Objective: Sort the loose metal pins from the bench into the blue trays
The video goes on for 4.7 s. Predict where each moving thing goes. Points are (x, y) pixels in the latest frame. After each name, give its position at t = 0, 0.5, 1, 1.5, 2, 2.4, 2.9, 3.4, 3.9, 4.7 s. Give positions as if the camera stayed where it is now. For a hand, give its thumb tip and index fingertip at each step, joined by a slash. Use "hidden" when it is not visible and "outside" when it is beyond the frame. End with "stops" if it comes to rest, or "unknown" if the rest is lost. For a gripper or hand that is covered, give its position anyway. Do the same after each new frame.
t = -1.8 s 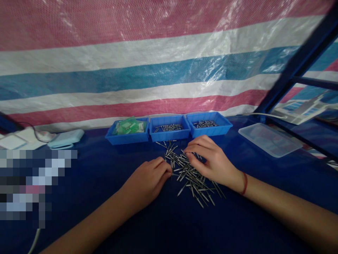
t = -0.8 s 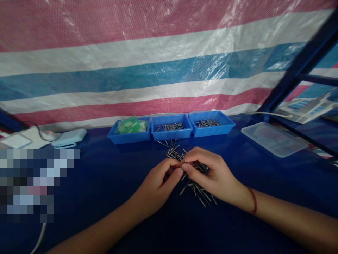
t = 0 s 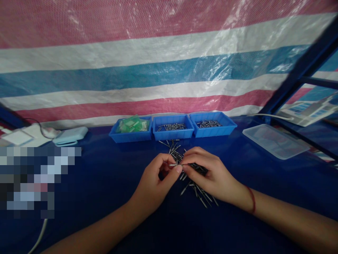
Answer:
metal pin: hidden hidden (181, 167) (182, 164) (178, 168) (176, 167) (182, 150) hidden hidden hidden
left hand: (178, 167)/(174, 168) (188, 199)/(185, 186) (178, 168)/(178, 169) (182, 171)/(184, 171) (181, 171)/(181, 172) (179, 169)/(178, 169) (178, 168)/(174, 166) (176, 170)/(176, 172) (176, 169)/(178, 172) (180, 164)/(184, 168)
right hand: (185, 168)/(181, 169) (211, 125)/(211, 124) (193, 158)/(187, 158) (186, 167)/(184, 166) (186, 168)/(183, 166) (186, 167)/(183, 164) (193, 154)/(189, 154) (205, 136)/(205, 123) (194, 155)/(188, 142) (188, 166)/(183, 164)

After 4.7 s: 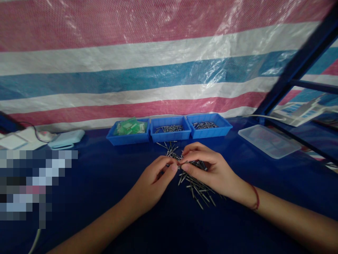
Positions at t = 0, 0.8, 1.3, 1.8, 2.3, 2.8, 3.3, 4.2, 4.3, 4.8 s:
metal pin: (179, 164) (174, 165) (192, 131) hidden hidden hidden hidden hidden hidden hidden
metal pin: hidden hidden hidden hidden (175, 166) (178, 165) (178, 166) (181, 162) (183, 165) hidden
left hand: (177, 166)/(181, 169) (176, 169)/(175, 167) (174, 166)/(173, 164) (169, 171)/(165, 170) (168, 167)/(168, 169) (173, 166)/(175, 163) (173, 166)/(175, 165) (173, 165)/(176, 166) (175, 167)/(178, 171) (172, 163)/(169, 158)
right hand: (184, 167)/(180, 165) (183, 166)/(181, 164) (201, 135)/(197, 137) (200, 139)/(198, 132) (181, 172)/(177, 163) (181, 171)/(178, 174) (180, 173)/(177, 179) (185, 167)/(181, 164) (185, 169)/(184, 171) (210, 124)/(211, 120)

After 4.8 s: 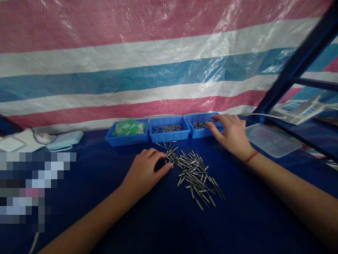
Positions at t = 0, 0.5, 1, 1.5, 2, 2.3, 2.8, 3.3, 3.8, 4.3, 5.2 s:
metal pin: hidden (165, 159) (178, 164) (178, 165) (172, 167) (188, 133) hidden hidden hidden hidden hidden
left hand: (171, 164)/(168, 159) (160, 160)/(165, 156) (176, 168)/(181, 165) (178, 171)/(179, 169) (174, 168)/(173, 168) (173, 163)/(172, 161) (169, 169)/(170, 169) (173, 166)/(176, 171) (179, 170)/(183, 170) (177, 170)/(176, 170) (182, 186)/(180, 176)
right hand: (209, 124)/(211, 119) (191, 151)/(188, 148) (184, 164)/(180, 165) (185, 166)/(180, 166) (181, 173)/(177, 175) (200, 138)/(197, 142) (202, 135)/(199, 129) (181, 166)/(177, 165) (182, 166)/(180, 168) (184, 168)/(179, 168) (210, 123)/(212, 133)

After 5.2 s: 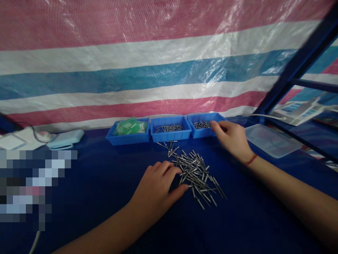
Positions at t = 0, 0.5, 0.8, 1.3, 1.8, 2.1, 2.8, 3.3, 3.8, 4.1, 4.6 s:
metal pin: hidden (180, 170) (182, 166) (180, 167) (175, 167) (173, 168) hidden hidden hidden hidden hidden
metal pin: hidden hidden hidden hidden hidden hidden hidden (184, 174) (181, 165) (182, 165) (177, 167)
left hand: (185, 185)/(182, 175) (176, 173)/(176, 174) (179, 173)/(181, 173) (182, 172)/(184, 173) (177, 169)/(177, 170) (178, 168)/(175, 172) (180, 179)/(180, 178) (180, 179)/(179, 178) (179, 169)/(180, 174) (183, 171)/(186, 170) (178, 170)/(178, 169)
right hand: (212, 123)/(213, 133) (190, 155)/(193, 163) (184, 167)/(180, 169) (184, 167)/(178, 170) (184, 166)/(179, 168) (183, 168)/(180, 175) (211, 124)/(209, 124) (192, 156)/(191, 163) (184, 169)/(180, 168) (184, 167)/(182, 168) (186, 167)/(184, 167)

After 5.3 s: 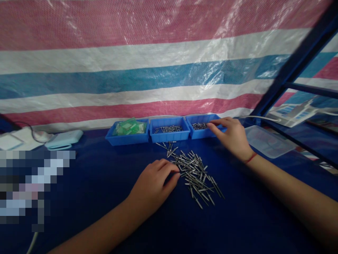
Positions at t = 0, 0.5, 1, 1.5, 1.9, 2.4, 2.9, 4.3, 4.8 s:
left hand: (178, 175)/(179, 175) (174, 165)/(175, 169) (181, 168)/(182, 169) (175, 166)/(176, 165) (175, 168)/(173, 172) (175, 171)/(172, 170) (175, 164)/(176, 168) (176, 167)/(173, 168) (173, 168)/(174, 169)
right hand: (209, 124)/(209, 124) (192, 154)/(185, 153) (184, 165)/(181, 166) (182, 163)/(180, 163) (178, 170)/(175, 172) (212, 124)/(212, 123) (185, 161)/(181, 160) (180, 170)/(178, 171) (211, 123)/(210, 123)

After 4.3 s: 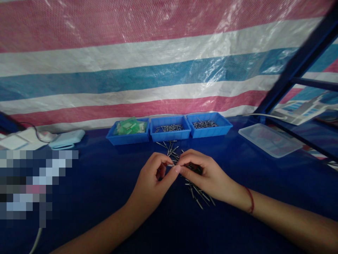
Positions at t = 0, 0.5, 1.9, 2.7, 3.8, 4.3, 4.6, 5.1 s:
left hand: (175, 167)/(173, 168) (173, 167)/(174, 169) (175, 166)/(180, 166) (175, 167)/(177, 164) (169, 171)/(176, 167) (172, 170)/(176, 167) (170, 164)/(174, 164) (176, 166)/(179, 167)
right hand: (180, 170)/(177, 171) (212, 121)/(211, 121) (183, 163)/(180, 162) (185, 164)/(181, 163) (204, 133)/(202, 128) (198, 143)/(193, 138) (189, 157)/(183, 153) (182, 166)/(179, 164)

